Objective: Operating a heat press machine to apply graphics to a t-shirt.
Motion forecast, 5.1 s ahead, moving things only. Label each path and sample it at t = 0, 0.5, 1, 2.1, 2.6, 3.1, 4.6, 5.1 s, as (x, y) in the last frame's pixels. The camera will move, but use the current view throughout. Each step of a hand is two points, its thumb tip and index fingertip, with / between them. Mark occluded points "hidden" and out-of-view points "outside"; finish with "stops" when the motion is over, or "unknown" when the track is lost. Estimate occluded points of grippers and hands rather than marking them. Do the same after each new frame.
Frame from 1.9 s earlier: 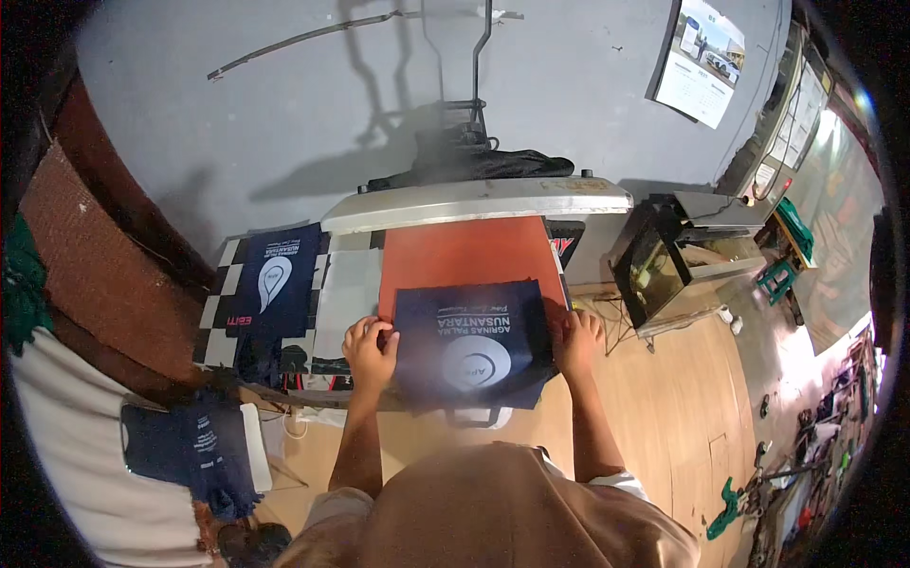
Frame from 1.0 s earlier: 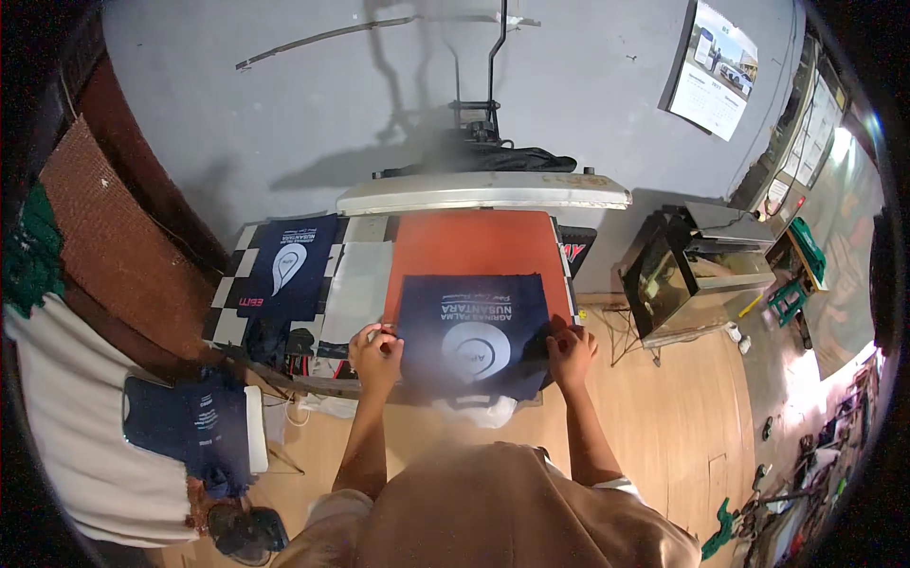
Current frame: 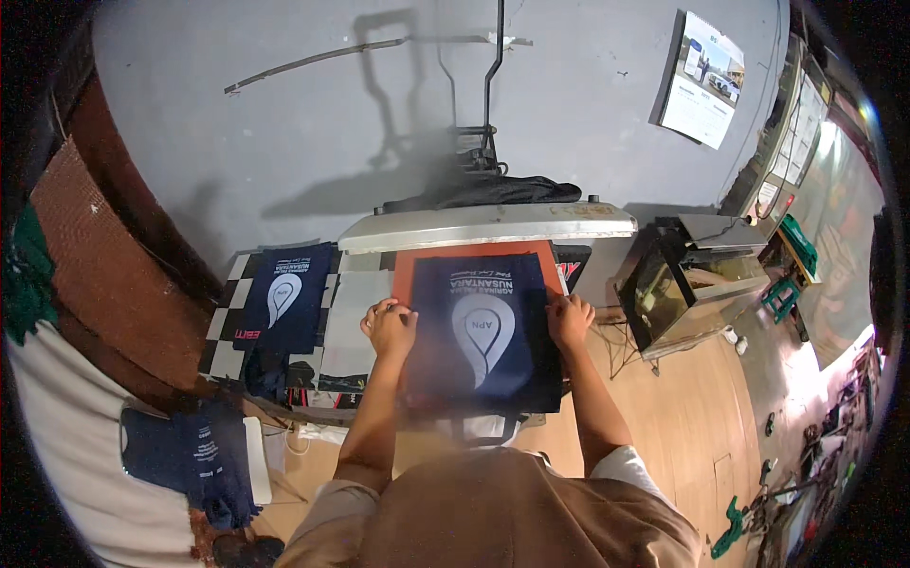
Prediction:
navy tote bag with white logo: (481, 331) (480, 332) (479, 335) (479, 307) stops
left hand: (415, 319)/(409, 317) (409, 376)/(400, 372) (412, 392)/(403, 378) (411, 352)/(413, 344) (421, 386)/(414, 366) (412, 387)/(411, 378) (410, 385)/(404, 384) (455, 375)/(450, 351)
right hand: (550, 309)/(556, 305) (565, 365)/(567, 353) (564, 375)/(567, 362) (554, 334)/(552, 329) (552, 364)/(556, 351) (560, 376)/(559, 370) (560, 376)/(560, 373) (503, 372)/(504, 348)

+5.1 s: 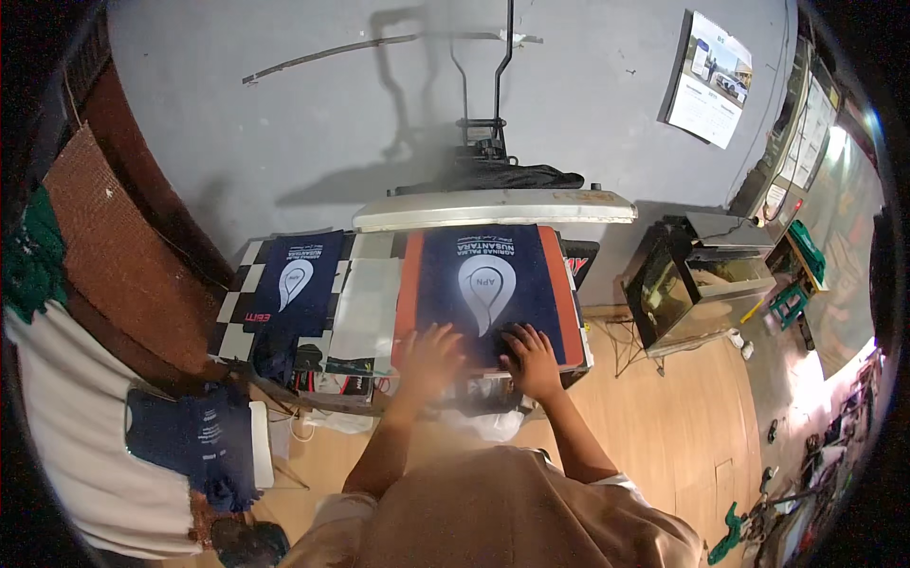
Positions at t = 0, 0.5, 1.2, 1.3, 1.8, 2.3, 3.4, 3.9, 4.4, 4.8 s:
left hand: (461, 359)/(457, 335) (438, 328)/(433, 311) (444, 305)/(438, 287) (453, 305)/(446, 284) (457, 306)/(451, 281) (457, 310)/(449, 283) (452, 351)/(450, 325) (419, 377)/(421, 369) (413, 368)/(415, 364) (415, 371)/(414, 365)
right hand: (508, 358)/(510, 334) (547, 331)/(555, 315) (535, 313)/(546, 294) (509, 310)/(518, 290) (507, 282)/(519, 264) (521, 315)/(535, 294) (523, 347)/(533, 326) (566, 372)/(563, 361) (567, 366)/(565, 360) (565, 364)/(565, 358)

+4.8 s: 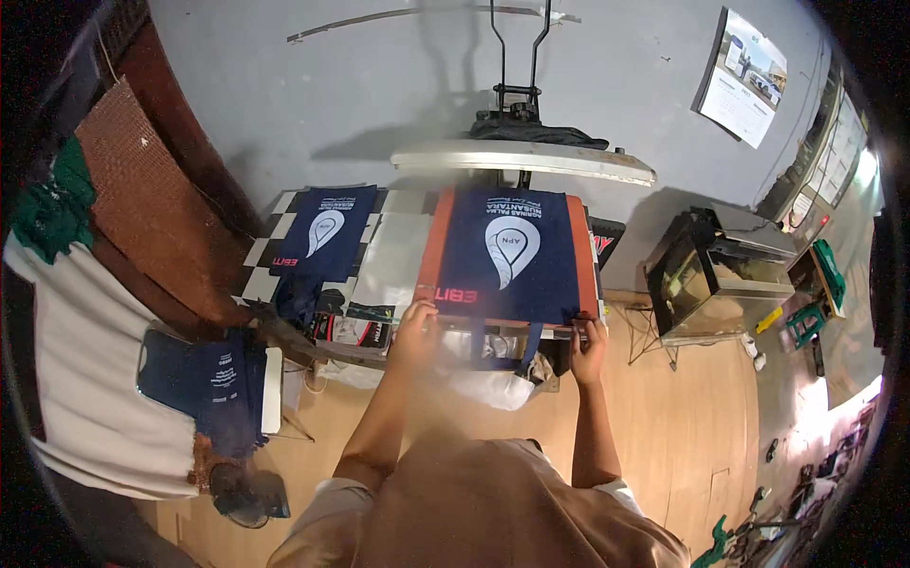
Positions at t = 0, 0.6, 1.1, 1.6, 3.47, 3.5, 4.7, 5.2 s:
white protective paper sheet: (390, 261) (390, 261) (390, 261) (406, 258) (482, 250) stops
left hand: (433, 318)/(434, 312) (398, 323)/(403, 305) (361, 307)/(359, 289) (374, 314)/(375, 296) (446, 309)/(449, 299) (446, 309)/(449, 298) (456, 301)/(456, 268) (456, 305)/(455, 271)
right hand: (580, 330)/(580, 324) (508, 308)/(510, 301) (398, 289)/(398, 274) (417, 308)/(423, 299) (518, 309)/(520, 295) (519, 308)/(522, 293) (520, 307)/(524, 294) (468, 290)/(474, 260)

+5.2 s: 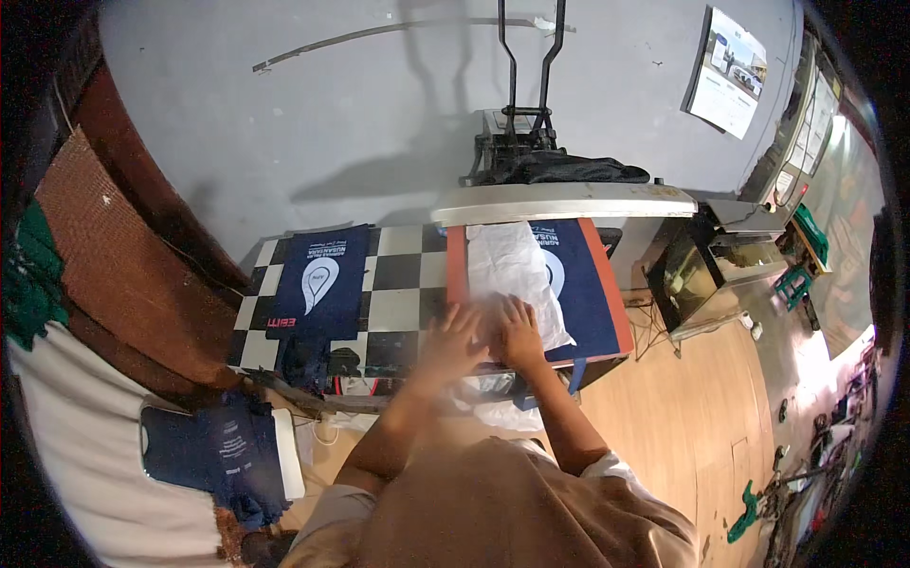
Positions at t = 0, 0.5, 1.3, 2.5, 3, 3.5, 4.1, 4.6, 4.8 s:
left hand: (486, 350)/(478, 314) (488, 350)/(477, 311) (536, 318)/(524, 285) (491, 320)/(478, 290) stops
right hand: (494, 331)/(496, 300) (516, 326)/(523, 297) (535, 326)/(540, 297) (498, 317)/(506, 285) (519, 299)/(531, 270) (512, 274)/(518, 250) (517, 323)/(524, 293) (535, 323)/(539, 294) (534, 323)/(539, 293)

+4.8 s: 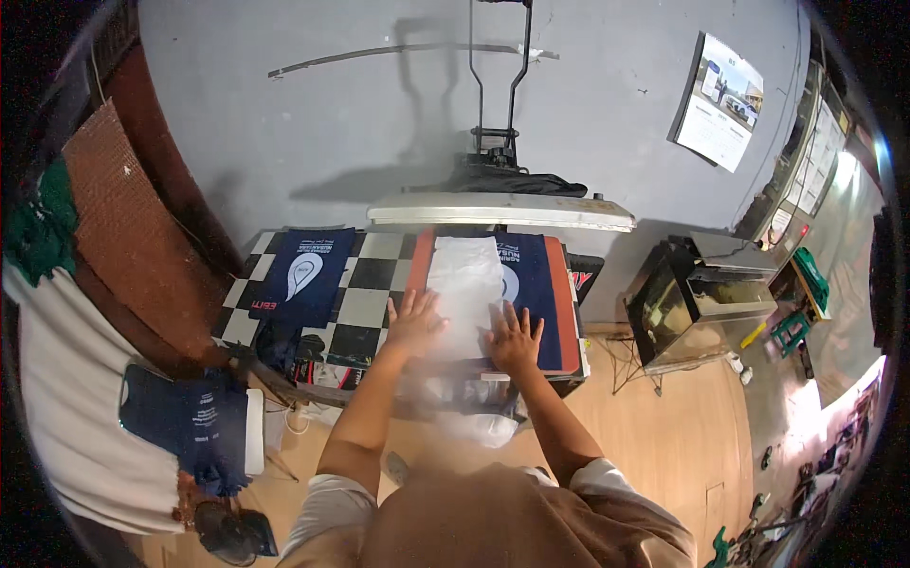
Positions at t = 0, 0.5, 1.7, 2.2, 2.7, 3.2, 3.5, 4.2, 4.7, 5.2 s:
heat press lid with black lever handle: (496, 180) (496, 180) (496, 180) (503, 174) (497, 166) (502, 185) (508, 215) (506, 277) (497, 301) (491, 294)
left hand: (445, 324)/(435, 295) (447, 324)/(436, 290) (498, 112)/(508, 75) (500, 29)/outside (503, 13)/outside (504, 17)/(508, 6) (507, 39)/(510, 25) (511, 203)/(513, 170) (503, 305)/(502, 276) (496, 324)/(498, 305)
right hand: (486, 333)/(495, 305) (484, 333)/(497, 302) (532, 119)/(535, 73) (516, 39)/(525, 1) (512, 22)/outside (531, 25)/(526, 9) (530, 47)/(528, 33) (534, 193)/(533, 177) (517, 287)/(522, 280) (513, 323)/(513, 306)

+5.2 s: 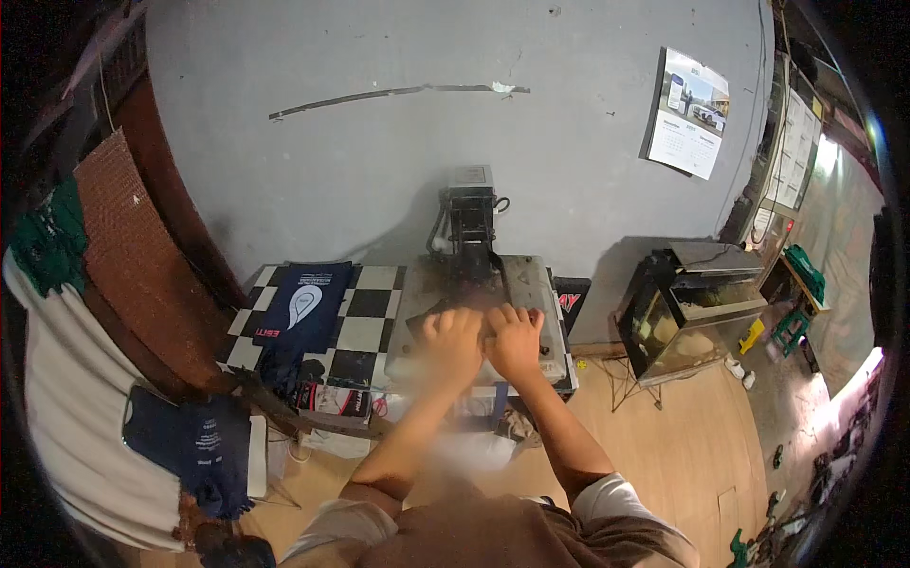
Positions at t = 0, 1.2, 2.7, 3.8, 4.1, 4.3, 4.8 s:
left hand: (478, 335)/(478, 318) (478, 352)/(479, 338) (389, 352)/(386, 342) (399, 363)/(392, 352) (446, 400)/(439, 387) (454, 405)/(447, 394) (457, 424)/(454, 418)
right hand: (493, 335)/(493, 318) (488, 349)/(492, 339) (560, 353)/(558, 342) (568, 357)/(571, 343) (506, 402)/(504, 388) (478, 403)/(475, 399) (459, 389)/(451, 393)

